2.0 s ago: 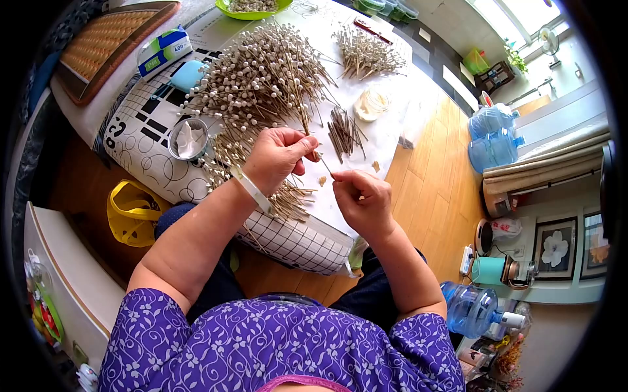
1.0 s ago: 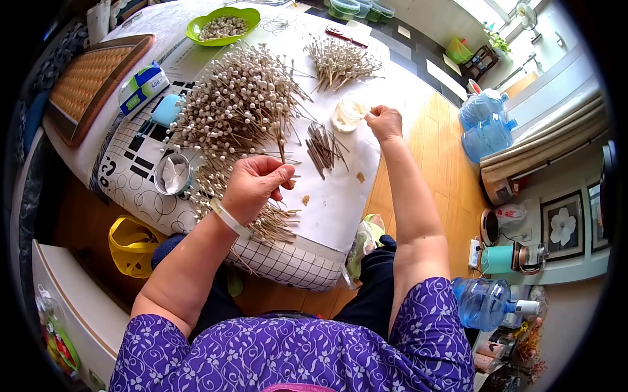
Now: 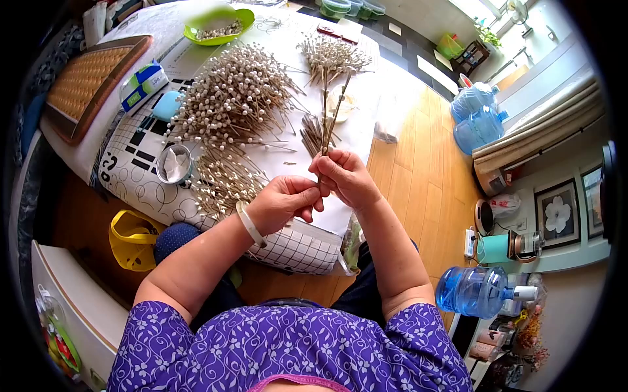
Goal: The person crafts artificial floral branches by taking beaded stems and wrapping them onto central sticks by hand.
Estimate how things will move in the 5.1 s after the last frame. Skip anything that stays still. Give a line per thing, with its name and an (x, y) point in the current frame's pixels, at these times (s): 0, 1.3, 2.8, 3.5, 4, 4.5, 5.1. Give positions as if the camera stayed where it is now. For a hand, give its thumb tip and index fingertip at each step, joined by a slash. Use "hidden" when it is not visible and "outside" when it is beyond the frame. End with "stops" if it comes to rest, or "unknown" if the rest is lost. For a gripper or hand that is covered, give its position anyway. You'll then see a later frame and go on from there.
beaded floral branch: (329, 122) (366, 59) hidden hidden hidden hidden hidden
sprig of beaded stems: hidden hidden hidden (332, 136) (340, 160) (336, 167) hidden
strip of tan floral tape: hidden hidden hidden hidden (355, 180) (340, 198) (322, 219)
left hand: (317, 188)/(324, 195) (325, 209)/(325, 216) (309, 259)/(306, 254) (301, 181)/(311, 186) (311, 200)/(314, 203) (310, 203)/(311, 201) (232, 124)/(235, 119)
right hand: (321, 160)/(314, 169) (356, 75)/(350, 86) (210, 138)/(210, 133) (327, 158)/(319, 145) (360, 139)/(355, 140) (359, 136)/(356, 143) (249, 240)/(260, 233)

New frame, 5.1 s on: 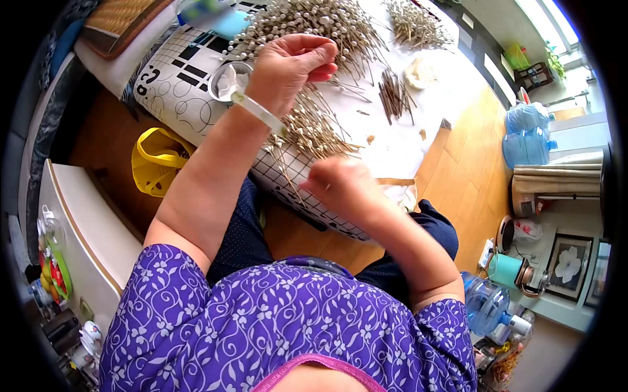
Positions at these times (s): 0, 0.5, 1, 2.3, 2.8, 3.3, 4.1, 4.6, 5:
sprig of beaded stems: hidden hidden (326, 18) (409, 78) (404, 80) (401, 69) (421, 72) (429, 73) (429, 72)
strip of tan floral tape: (394, 181) (388, 182) (383, 182) (410, 168) (415, 170) hidden hidden hidden hidden
left hand: (330, 46)/(333, 44) (322, 39)/(323, 35) (331, 47)/(332, 42) (391, 124)/(388, 127) (390, 121)/(390, 125) (391, 116)/(388, 125) (394, 121)/(393, 128) stops
right hand: (307, 184)/(320, 179) (327, 165)/(335, 169) (370, 144)/(372, 149) (396, 118)/(394, 123) (401, 118)/(401, 115) (398, 116)/(396, 119) (398, 117)/(388, 117) (407, 117)/(403, 121) (407, 120)/(403, 122)

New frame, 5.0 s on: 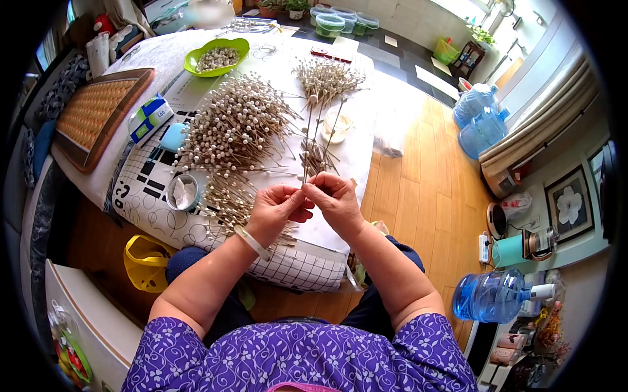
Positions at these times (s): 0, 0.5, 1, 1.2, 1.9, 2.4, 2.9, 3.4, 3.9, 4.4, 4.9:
sprig of beaded stems: (315, 137) (317, 140) (317, 145) (327, 140) (329, 144) (333, 153) (339, 156) (339, 159) (340, 158) (333, 147) (329, 147)
strip of tan floral tape: hidden hidden hidden hidden hidden (340, 201) (338, 194) (336, 192) (335, 197) (334, 203) (330, 216)
right hand: (307, 187)/(306, 189) (308, 184)/(306, 187) (305, 185)/(304, 190) (306, 184)/(306, 191) (304, 186)/(302, 188) (331, 162)/(328, 159) (331, 159)/(335, 157) (335, 155)/(334, 155) (338, 154)/(339, 153) (324, 168)/(321, 164) (310, 194)/(308, 193)

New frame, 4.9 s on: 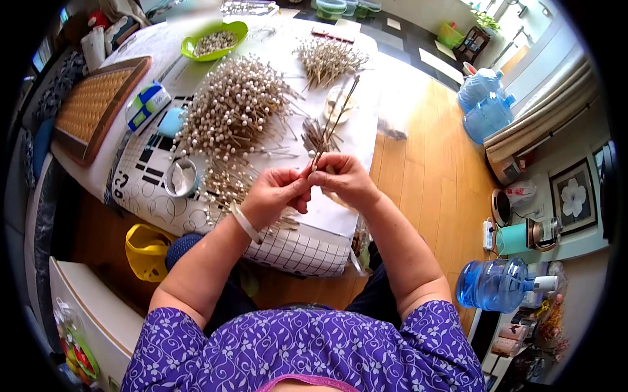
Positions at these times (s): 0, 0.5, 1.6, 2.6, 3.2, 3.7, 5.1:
sprig of beaded stems: (332, 125) (328, 122) (276, 100) (270, 109) (279, 112) stops
left hand: (306, 179)/(309, 186) (307, 180)/(312, 176) (281, 156)/(286, 158) (277, 155)/(281, 153) (279, 158)/(286, 155) stops
right hand: (313, 175)/(310, 174) (307, 169)/(312, 172) (370, 102)/(372, 99) (299, 172)/(298, 168) (306, 170)/(306, 166) stops

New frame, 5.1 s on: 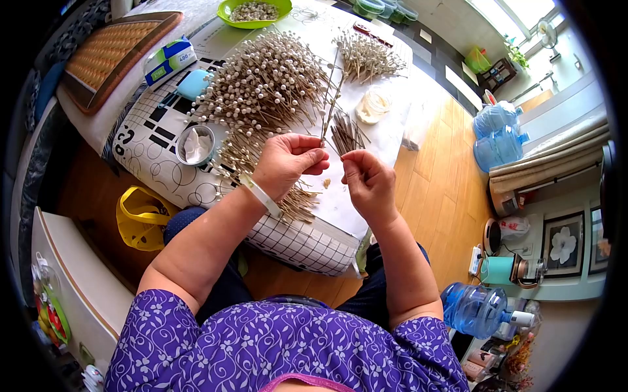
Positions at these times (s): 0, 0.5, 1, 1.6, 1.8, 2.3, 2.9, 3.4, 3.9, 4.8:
sprig of beaded stems: (330, 100) (329, 97) (322, 101) (321, 92) (317, 92) (315, 95) (359, 112) (372, 118) (364, 116) (373, 118)
strip of tan floral tape: hidden hidden hidden hidden hidden hidden (350, 181) (354, 185) (358, 193) (331, 182)
thin glue applicator stick: (335, 150) (381, 103) hidden hidden hidden hidden hidden hidden hidden hidden
left hand: (322, 150)/(321, 144) (321, 148)/(321, 144) (318, 147)/(319, 141) (320, 146)/(321, 137) (320, 145)/(321, 136) (317, 143)/(318, 136) (329, 165)/(336, 158) (334, 173)/(339, 173) (330, 170)/(335, 170) (330, 166)/(335, 164)
right hand: (346, 164)/(345, 163) (394, 101)/(395, 103) (356, 150)/(354, 151) (330, 165)/(333, 161) (326, 165)/(331, 161) (319, 165)/(324, 163) (345, 150)/(338, 146) (348, 158)/(343, 159) (352, 164)/(347, 150) (341, 163)/(338, 159)

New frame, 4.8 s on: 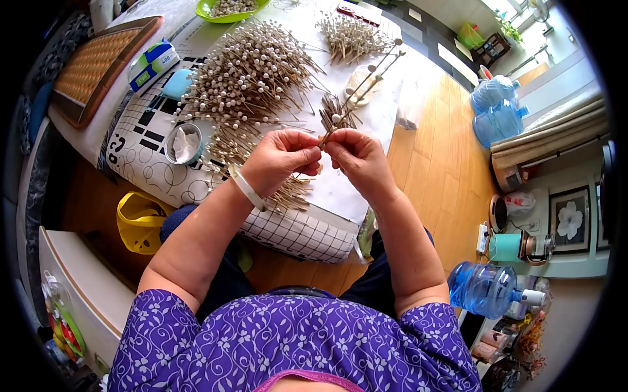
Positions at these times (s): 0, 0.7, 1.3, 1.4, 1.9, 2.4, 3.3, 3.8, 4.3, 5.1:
sprig of beaded stems: (357, 96) (361, 104) (359, 101) (360, 103) (369, 115) (358, 111) (358, 112) (358, 109) (362, 112) (356, 108)
strip of tan floral tape: (320, 167) (321, 152) (321, 139) (321, 139) (321, 167) (321, 166) (319, 168) (340, 179) (322, 169) (329, 151)
left hand: (316, 150)/(321, 147) (318, 152)/(325, 141) (317, 150)/(323, 138) (317, 150)/(323, 138) (313, 151)/(323, 142) (317, 153)/(321, 141) (313, 157)/(307, 160) (321, 156)/(324, 170) (323, 158)/(322, 164) (319, 155)/(323, 162)
right hand: (328, 146)/(324, 142) (334, 145)/(333, 130) (332, 145)/(334, 129) (332, 145)/(334, 129) (330, 145)/(324, 148) (327, 146)/(324, 149) (323, 149)/(321, 154) (329, 152)/(327, 159) (332, 150)/(329, 157) (335, 152)/(331, 156)

